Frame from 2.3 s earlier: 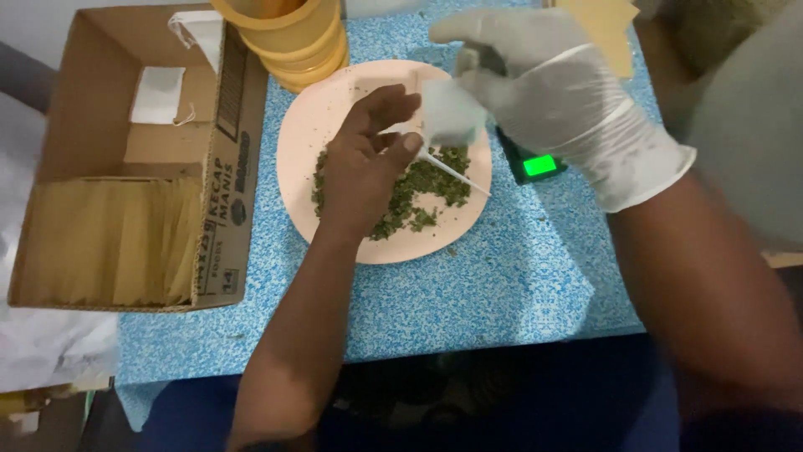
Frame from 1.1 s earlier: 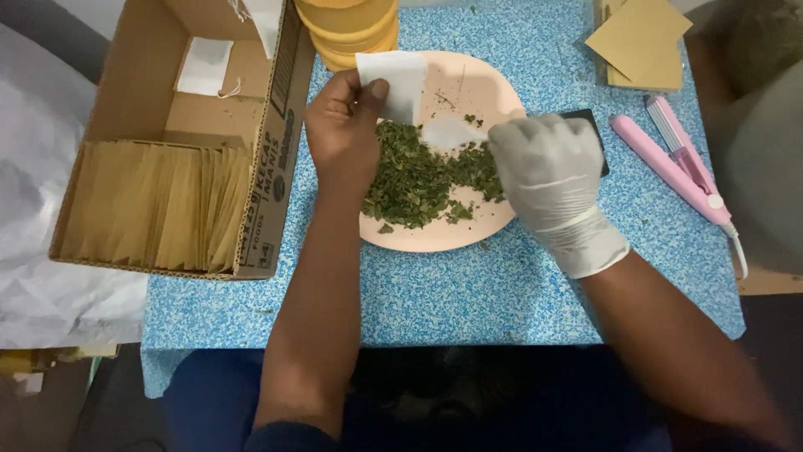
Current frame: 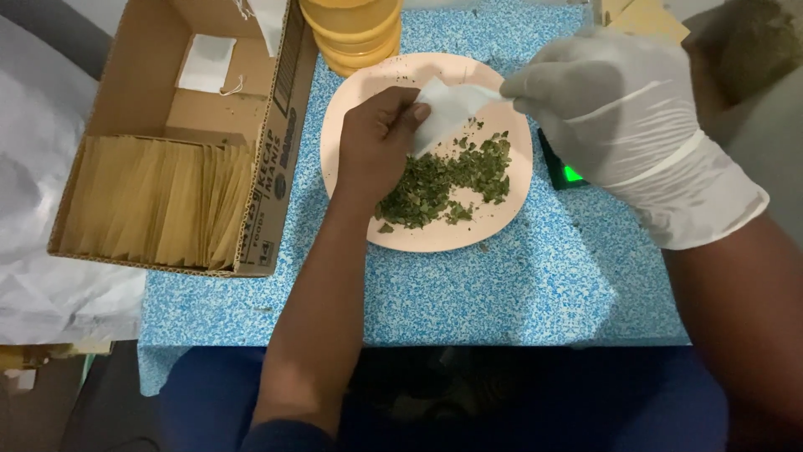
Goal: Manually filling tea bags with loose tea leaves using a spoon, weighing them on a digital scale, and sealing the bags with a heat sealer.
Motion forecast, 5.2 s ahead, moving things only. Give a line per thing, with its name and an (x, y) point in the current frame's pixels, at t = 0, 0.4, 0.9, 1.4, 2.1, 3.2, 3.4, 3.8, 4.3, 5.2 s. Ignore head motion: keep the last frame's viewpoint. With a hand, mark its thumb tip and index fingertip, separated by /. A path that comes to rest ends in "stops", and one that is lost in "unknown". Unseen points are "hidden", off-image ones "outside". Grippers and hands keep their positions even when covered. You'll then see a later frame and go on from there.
white tea bag: (439, 113) (450, 103) (455, 109) (461, 113) (450, 118) (403, 85) (412, 85) (427, 90) (428, 92) (435, 94)
white plastic spoon: (489, 97) (502, 92) (502, 103) (509, 109) (517, 106) (461, 158) stops
left hand: (421, 104)/(428, 108) (439, 136)/(435, 81) (442, 137)/(437, 87) (442, 142)/(441, 92) (432, 141)/(432, 92) (401, 90)/(403, 79) (408, 90)/(414, 86) (420, 94)/(405, 127) (421, 97)/(421, 116) (432, 99)/(410, 132)
right hand: (527, 76)/(502, 83) (519, 82)/(513, 78) (517, 94)/(507, 93) (530, 105)/(521, 99) (544, 108)/(536, 102) (537, 121)/(523, 106) (595, 122)/(582, 101) (600, 131)/(588, 108) (600, 133)/(590, 104) (642, 123)/(631, 103)

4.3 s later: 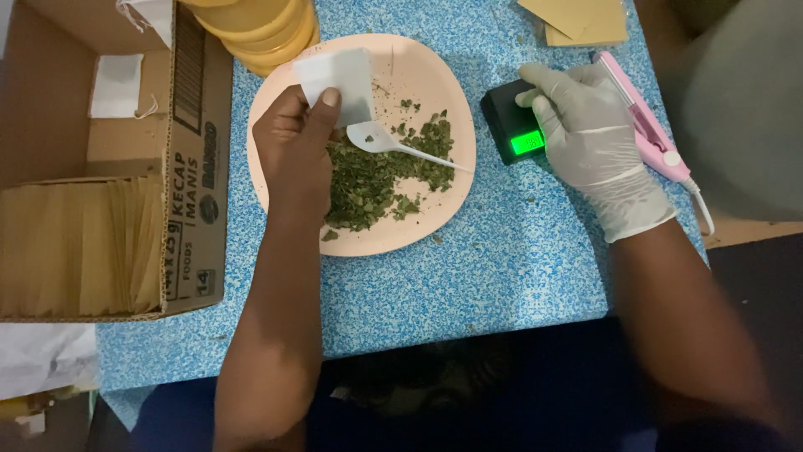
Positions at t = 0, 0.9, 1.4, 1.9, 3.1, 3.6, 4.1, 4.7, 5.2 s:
white tea bag: (338, 85) (343, 88) (347, 87) (388, 103) (378, 101) stops
left hand: (331, 93)/(337, 113) (340, 93)/(326, 133) (341, 94)/(331, 131) (382, 110)/(377, 124) (373, 108)/(374, 116) (372, 107)/(364, 129) (371, 106)/(372, 117) (371, 106)/(365, 130) (371, 108)/(367, 126)
right hand: (542, 98)/(528, 68) (580, 83)/(567, 61) (563, 93)/(553, 68) (585, 86)/(566, 65) (561, 98)/(554, 76) (542, 107)/(532, 76) (536, 103)/(535, 76) (544, 110)/(535, 73) (577, 98)/(560, 78)

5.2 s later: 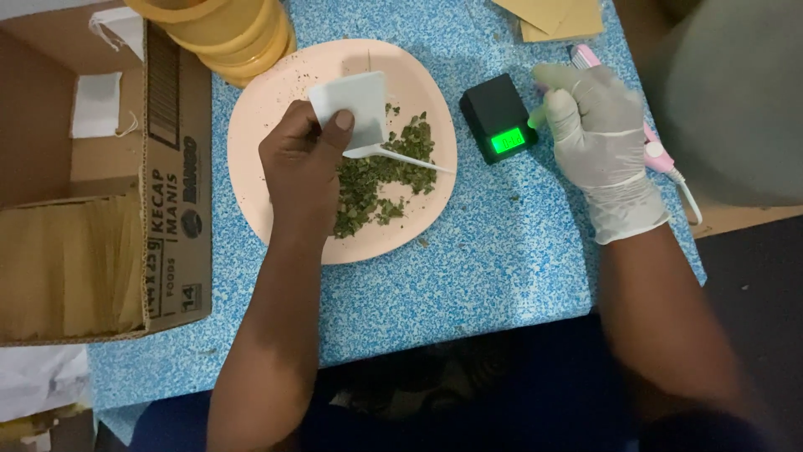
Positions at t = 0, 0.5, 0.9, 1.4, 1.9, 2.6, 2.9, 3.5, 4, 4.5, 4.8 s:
white tea bag: (351, 109) (352, 110) (354, 110) (361, 113) (420, 135) (434, 131) (437, 140) (420, 124) (467, 90) (495, 85) (496, 91)
left hand: (345, 115)/(343, 132) (345, 113)/(346, 129) (349, 115)/(349, 123) (355, 117)/(356, 118) (417, 147)/(414, 128) (426, 149)/(426, 144) (422, 145)/(427, 141) (416, 144)/(414, 130) (406, 139)/(398, 113) (371, 122)/(364, 98) (368, 120)/(361, 97)
right hand: (551, 94)/(535, 73) (543, 99)/(530, 78) (561, 72)/(555, 122) (565, 68)/(567, 32) (470, 140)/(471, 79) (440, 169)/(432, 147) (448, 212)/(429, 187) (465, 143)/(473, 81) (499, 110)/(521, 44) (527, 92)/(546, 39) (539, 89)/(548, 45)

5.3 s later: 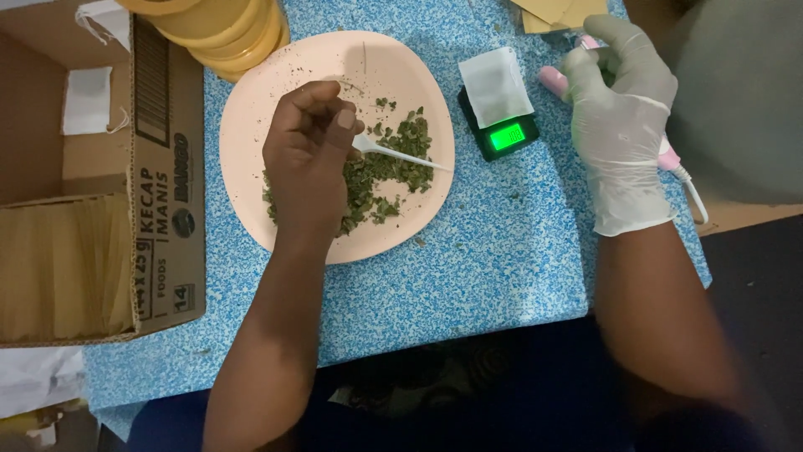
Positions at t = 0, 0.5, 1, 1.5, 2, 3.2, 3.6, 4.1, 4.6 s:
right hand: (578, 55)/(580, 24) (578, 51)/(582, 21) (579, 53)/(580, 24) (577, 56)/(578, 28) (578, 56)/(580, 26) (576, 57)/(579, 26) (587, 54)/(595, 7) (501, 49)/(463, 22) (522, 24)/(479, 17)

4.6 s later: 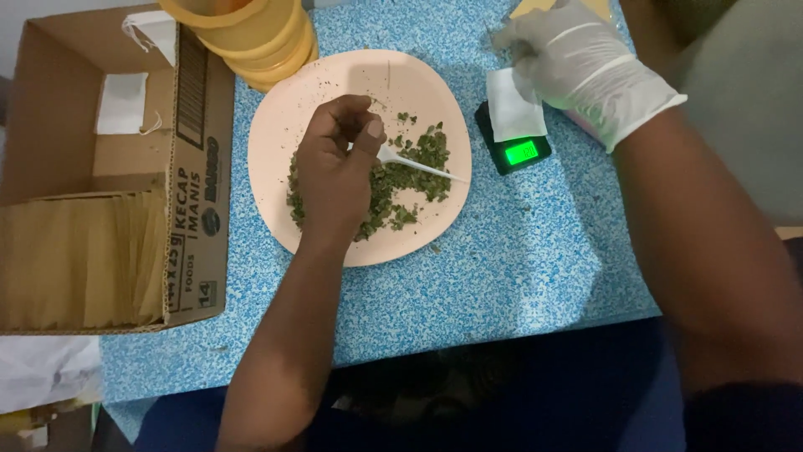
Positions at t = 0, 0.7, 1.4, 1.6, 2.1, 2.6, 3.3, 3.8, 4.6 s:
white tea bag: (516, 104) (387, 127) (374, 124) (382, 127) (405, 150) (409, 158) (399, 149) (389, 138) (388, 143)
pink heat sealer: (587, 126) (587, 126) (592, 117) (597, 96) (414, 150) (410, 143) (404, 138) (397, 131) (400, 139)
left hand: (375, 124)/(368, 102) (385, 130)/(389, 133) (358, 117)/(370, 117) (365, 120)/(375, 127) (388, 139)/(404, 136) (399, 143)/(403, 152) (396, 143)/(400, 130) (342, 133)/(342, 97) (367, 145)/(381, 116)
right hand: (537, 50)/(497, 42) (428, 82)/(370, 43) (581, 134)/(606, 86) (600, 121)/(612, 67) (448, 156)/(448, 96) (446, 155)/(445, 101) (441, 139)/(437, 106) (431, 134)/(430, 105) (426, 144)/(431, 112)

